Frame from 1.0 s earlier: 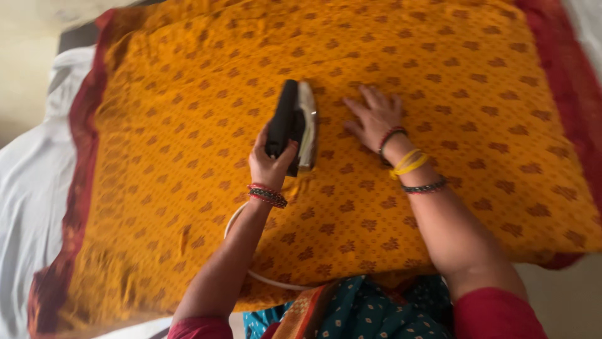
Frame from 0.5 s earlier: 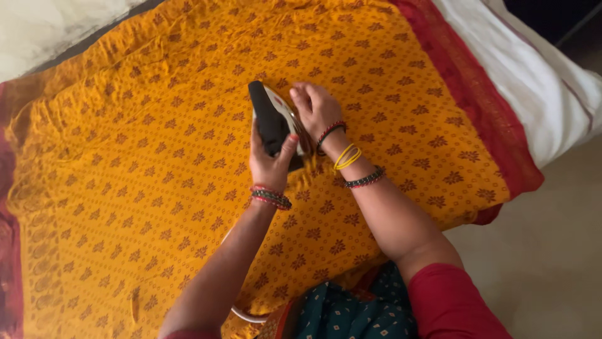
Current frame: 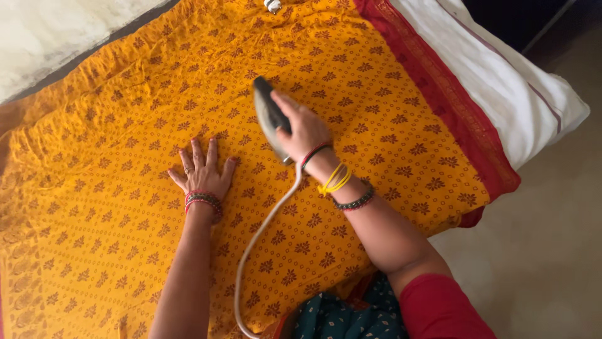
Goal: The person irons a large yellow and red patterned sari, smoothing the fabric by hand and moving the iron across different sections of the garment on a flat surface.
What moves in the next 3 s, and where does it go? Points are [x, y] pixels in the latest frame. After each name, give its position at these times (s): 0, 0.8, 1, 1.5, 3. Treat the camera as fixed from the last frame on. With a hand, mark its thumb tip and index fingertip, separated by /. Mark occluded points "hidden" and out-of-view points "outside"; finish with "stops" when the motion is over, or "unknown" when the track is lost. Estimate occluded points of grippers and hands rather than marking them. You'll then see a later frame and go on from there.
black and silver corded iron: [275, 119] [403, 72] [425, 74] [347, 84] [272, 180]
left hand: [233, 160]/[211, 138] [231, 158]/[209, 137] [232, 157]/[210, 136] [230, 158]/[208, 137] [209, 152]/[201, 131]
right hand: [279, 126]/[274, 91] [402, 73]/[427, 45] [418, 75]/[451, 53] [354, 85]/[365, 56] [294, 176]/[272, 153]

